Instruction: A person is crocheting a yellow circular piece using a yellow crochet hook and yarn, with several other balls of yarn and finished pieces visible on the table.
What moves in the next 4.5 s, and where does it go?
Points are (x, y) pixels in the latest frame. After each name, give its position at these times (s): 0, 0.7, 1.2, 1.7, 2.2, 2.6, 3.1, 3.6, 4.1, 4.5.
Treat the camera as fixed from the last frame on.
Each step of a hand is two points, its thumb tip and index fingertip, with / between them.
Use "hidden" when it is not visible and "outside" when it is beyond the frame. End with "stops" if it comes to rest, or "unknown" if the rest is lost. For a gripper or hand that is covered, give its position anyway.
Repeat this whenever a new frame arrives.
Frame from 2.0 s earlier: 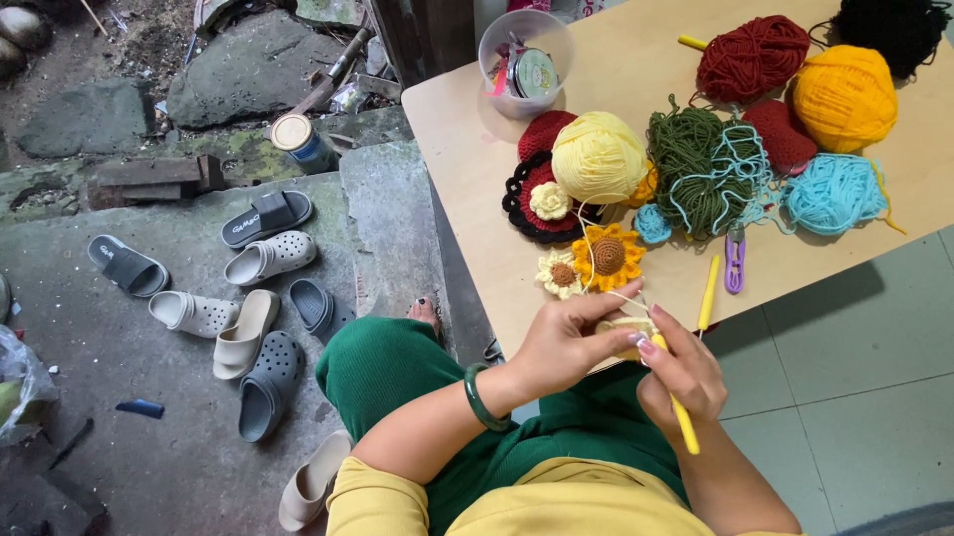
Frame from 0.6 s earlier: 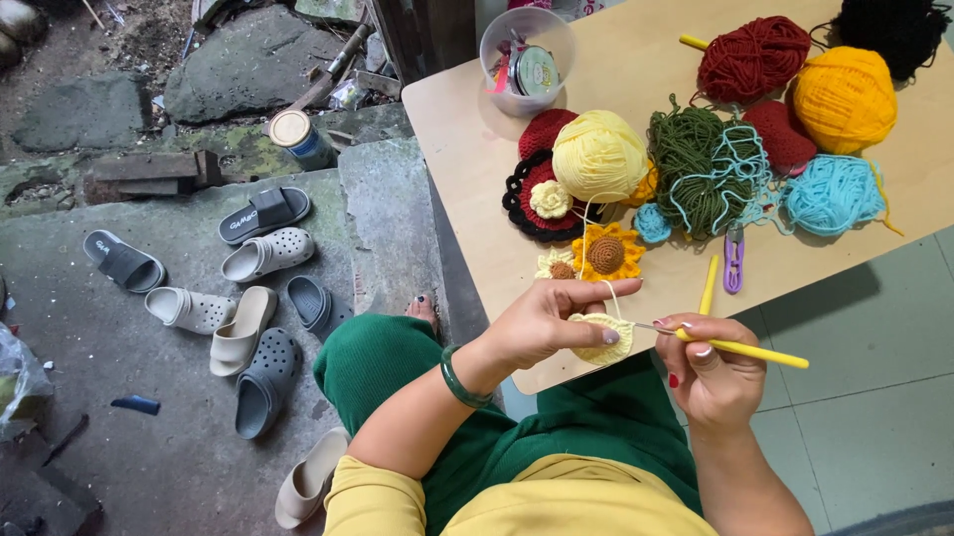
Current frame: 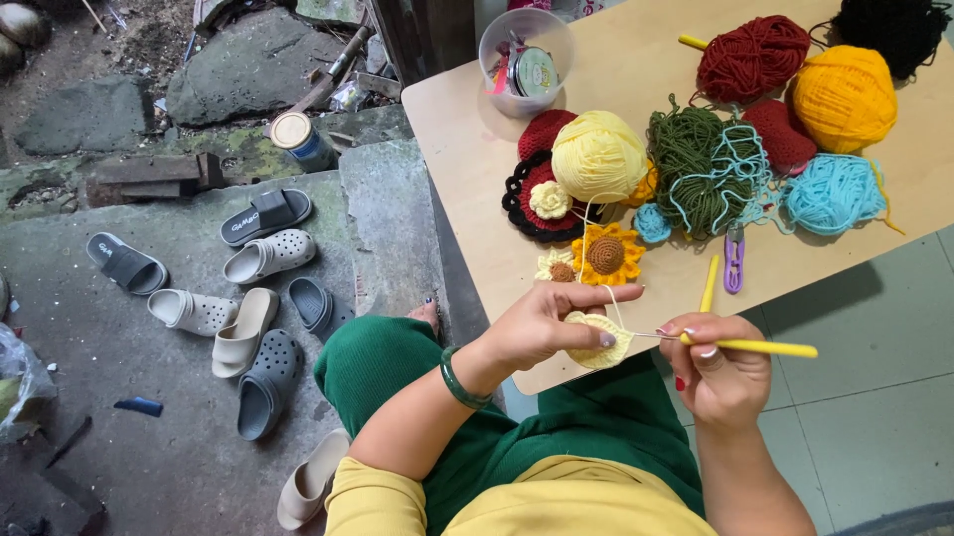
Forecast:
yellow crochet hook: (729, 344) (664, 383) (722, 360) (710, 341) (721, 327) (724, 315) (732, 321) (729, 343) (686, 381) (736, 325)
pale yellow crocheted circle: (598, 341) (613, 334) (594, 329) (602, 336) (624, 340) (621, 344) (614, 345) (609, 333) (627, 339) (616, 332)
left hand: (616, 346)/(639, 290) (639, 333)/(640, 280) (622, 328)/(626, 269) (623, 329)/(630, 271) (628, 327)/(641, 295) (623, 329)/(637, 300) (618, 328)/(635, 302) (617, 319)/(630, 296) (628, 331)/(637, 281) (620, 322)/(636, 287)
right hand: (705, 341)/(691, 339) (651, 350)/(634, 356) (683, 344)/(681, 347) (687, 341)/(674, 329) (699, 330)/(686, 326) (710, 318)/(692, 317) (709, 325)/(694, 326) (691, 337)/(674, 337) (655, 341)/(644, 347) (715, 324)/(692, 323)

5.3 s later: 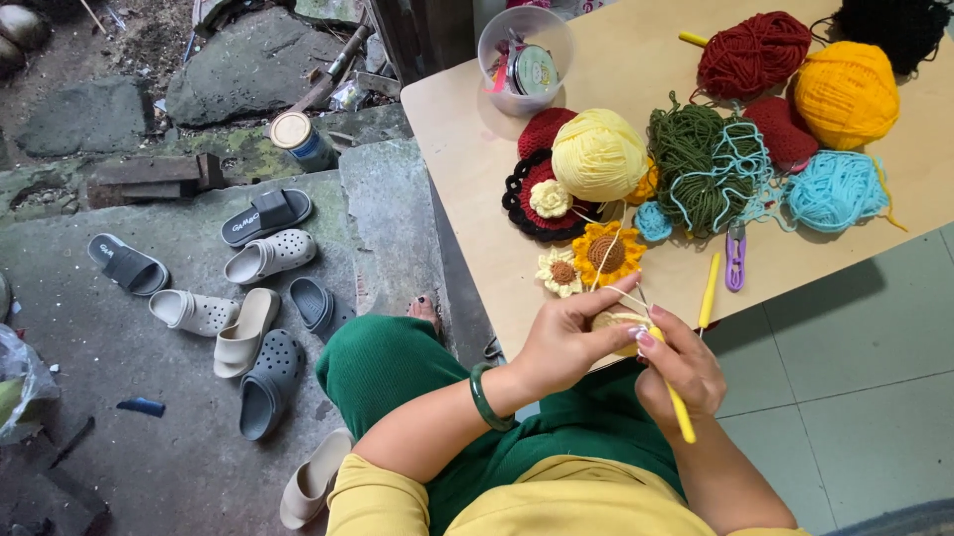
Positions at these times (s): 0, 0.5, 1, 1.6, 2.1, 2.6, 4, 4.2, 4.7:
yellow crochet hook: (669, 378) (724, 358) (733, 338) (697, 383) (728, 370) (724, 368) (718, 366) (732, 364) (721, 380)
left hand: (643, 333)/(642, 285) (622, 331)/(628, 278) (623, 338)/(635, 282) (636, 339)/(639, 280) (623, 321)/(632, 272) (623, 321)/(630, 302) (627, 328)/(631, 305) (630, 330)/(635, 304) (631, 327)/(635, 285)
right hand: (649, 345)/(636, 348) (690, 342)/(687, 348) (715, 337)/(703, 335) (662, 354)/(655, 361) (708, 359)/(701, 352) (690, 354)/(695, 348) (685, 351)/(681, 347) (698, 345)/(686, 348) (686, 351)/(678, 355)

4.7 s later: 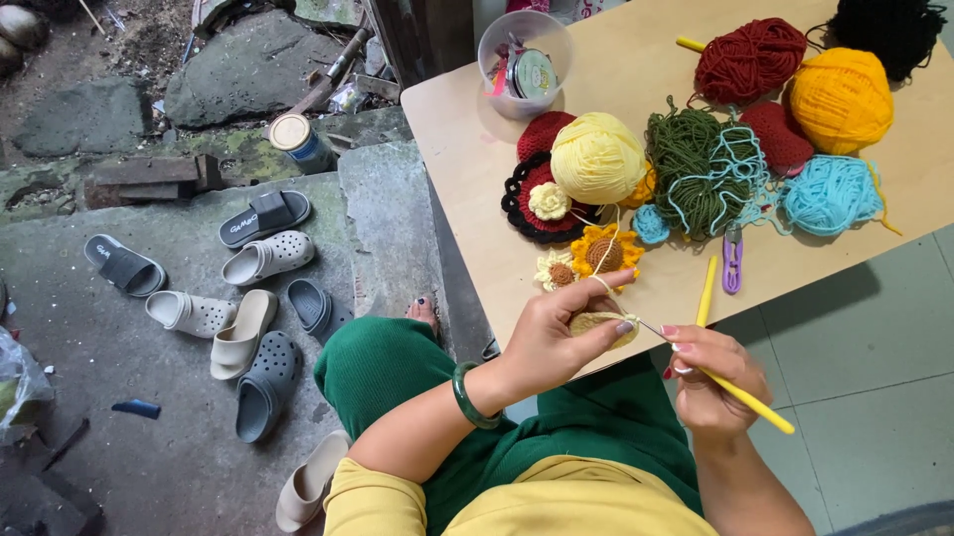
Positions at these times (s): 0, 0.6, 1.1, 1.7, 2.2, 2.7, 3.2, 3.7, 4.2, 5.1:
yellow crochet hook: (718, 380) (706, 370) (732, 365) (729, 369) (706, 378) (685, 390) (704, 360) (726, 358) (720, 342) (726, 358)
pale yellow crocheted circle: (604, 328) (612, 339) (609, 342) (609, 345) (613, 345) (620, 344) (624, 349) (611, 352) (607, 349) (602, 343)
left hand: (630, 326)/(633, 285) (629, 334)/(633, 273) (631, 341)/(637, 284) (629, 343)/(638, 283) (630, 342)/(632, 265) (635, 342)/(627, 259) (632, 345)/(629, 263) (625, 351)/(628, 268) (626, 351)/(632, 271) (622, 344)/(636, 272)
right hand: (684, 351)/(676, 355) (678, 352)/(674, 353) (702, 348)/(694, 359) (696, 352)/(687, 363) (678, 358)/(672, 357) (654, 362)/(657, 352) (677, 354)/(677, 347) (693, 353)/(692, 354) (705, 346)/(695, 334) (697, 356)/(694, 350)

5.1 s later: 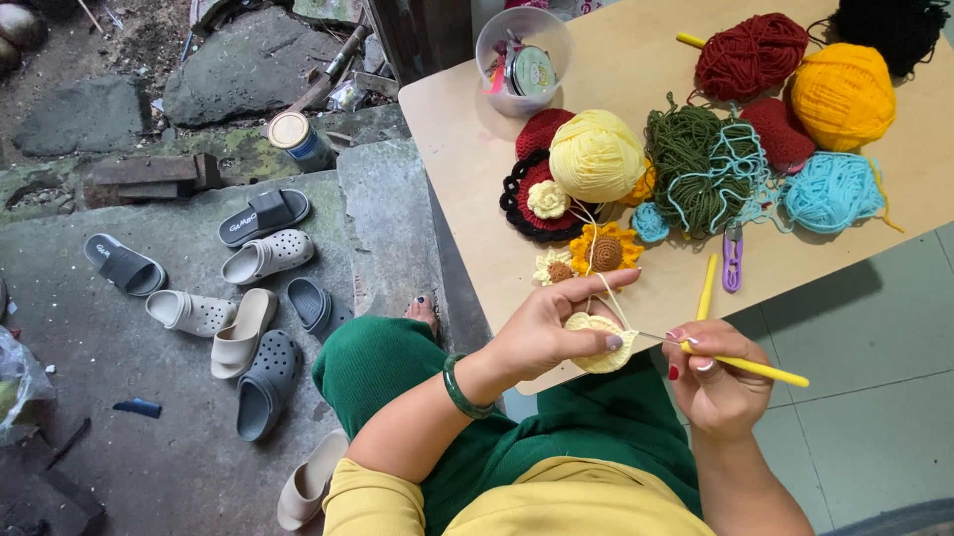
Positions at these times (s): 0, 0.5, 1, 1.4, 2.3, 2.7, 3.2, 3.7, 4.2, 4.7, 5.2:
yellow crochet hook: (724, 357) (724, 356) (681, 370) (712, 326) (720, 354) (694, 383) (739, 365) (710, 365) (703, 358) (730, 350) (704, 352)
pale yellow crocheted circle: (599, 342) (590, 337) (607, 337) (631, 338) (606, 332) (620, 328) (616, 350) (617, 337) (621, 338) (601, 337) (605, 329)
left hand: (619, 344)/(633, 271) (609, 338)/(628, 272) (627, 334)/(633, 262) (630, 324)/(639, 270) (614, 316)/(623, 277) (628, 322)/(623, 252) (617, 341)/(630, 269) (628, 338)/(632, 264) (630, 334)/(633, 266) (616, 333)/(628, 268) (624, 330)/(629, 264)
right hand: (695, 355)/(692, 349) (701, 351)/(689, 351) (651, 344)/(641, 339) (696, 325)/(684, 319) (678, 340)/(662, 340) (654, 342)/(648, 344) (704, 357)/(685, 352) (676, 352)/(667, 346) (660, 349)/(664, 345) (700, 342)/(691, 345) (677, 340)/(665, 334)

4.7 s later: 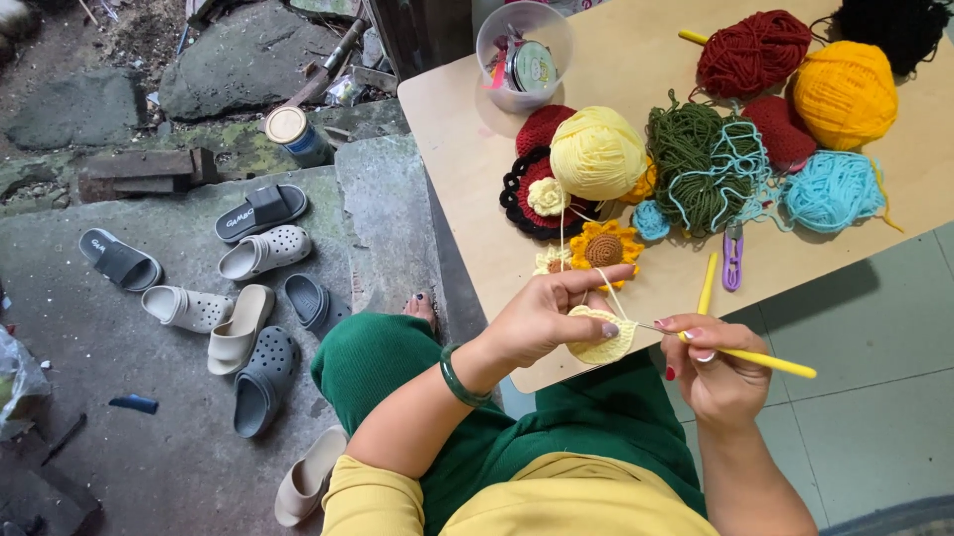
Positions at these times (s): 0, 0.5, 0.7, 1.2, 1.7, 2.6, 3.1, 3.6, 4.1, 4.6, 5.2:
yellow crochet hook: (730, 350) (703, 352) (665, 374) (717, 360) (718, 364) (723, 348) (693, 362) (715, 331) (726, 317) (707, 363) (732, 345)
pale yellow crocheted circle: (601, 337) (604, 329) (619, 340) (597, 336) (591, 338) (590, 339) (599, 333) (635, 341) (610, 341) (598, 314) (609, 328)
left hand: (616, 333)/(628, 267) (624, 330)/(630, 263) (643, 343)/(642, 263) (621, 337)/(625, 258) (614, 341)/(631, 270) (613, 345)/(638, 277) (622, 335)/(631, 265) (629, 331)/(633, 269) (618, 332)/(633, 272) (619, 317)/(628, 263) (616, 324)/(630, 264)
right hand: (700, 342)/(691, 345) (677, 339)/(665, 333) (649, 338)/(641, 343) (681, 348)/(684, 348) (688, 344)/(683, 351) (699, 344)/(688, 345) (663, 347)/(651, 343) (695, 331)/(694, 329) (708, 322)/(692, 321) (664, 337)/(654, 342) (701, 338)/(684, 332)

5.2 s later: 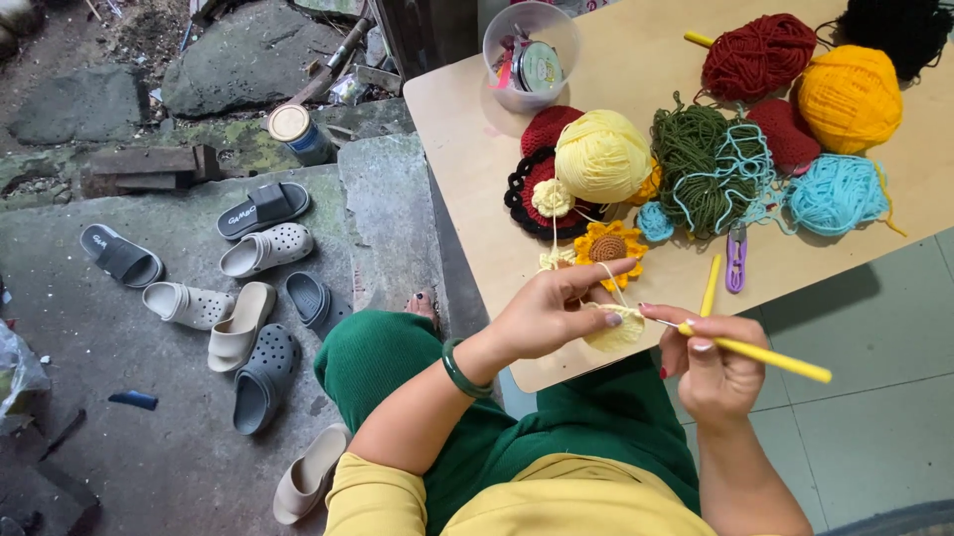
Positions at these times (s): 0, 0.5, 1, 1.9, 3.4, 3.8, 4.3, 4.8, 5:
yellow crochet hook: (736, 345) (705, 352) (691, 364) (727, 356) (720, 332) (695, 335) (695, 299) (682, 359) (714, 324)
left hand: (621, 323)/(635, 263) (630, 327)/(643, 271) (637, 333)/(639, 270) (621, 331)/(639, 275) (622, 326)/(644, 278) (635, 330)/(644, 283) (625, 322)/(637, 272) stops
right hand: (705, 338)/(688, 332) (677, 344)/(672, 342) (648, 346)/(653, 349) (697, 345)/(696, 352) (704, 332)/(692, 326) (669, 325)/(659, 322) (682, 299)/(667, 291) (664, 317)/(651, 322) (691, 320)/(685, 316)

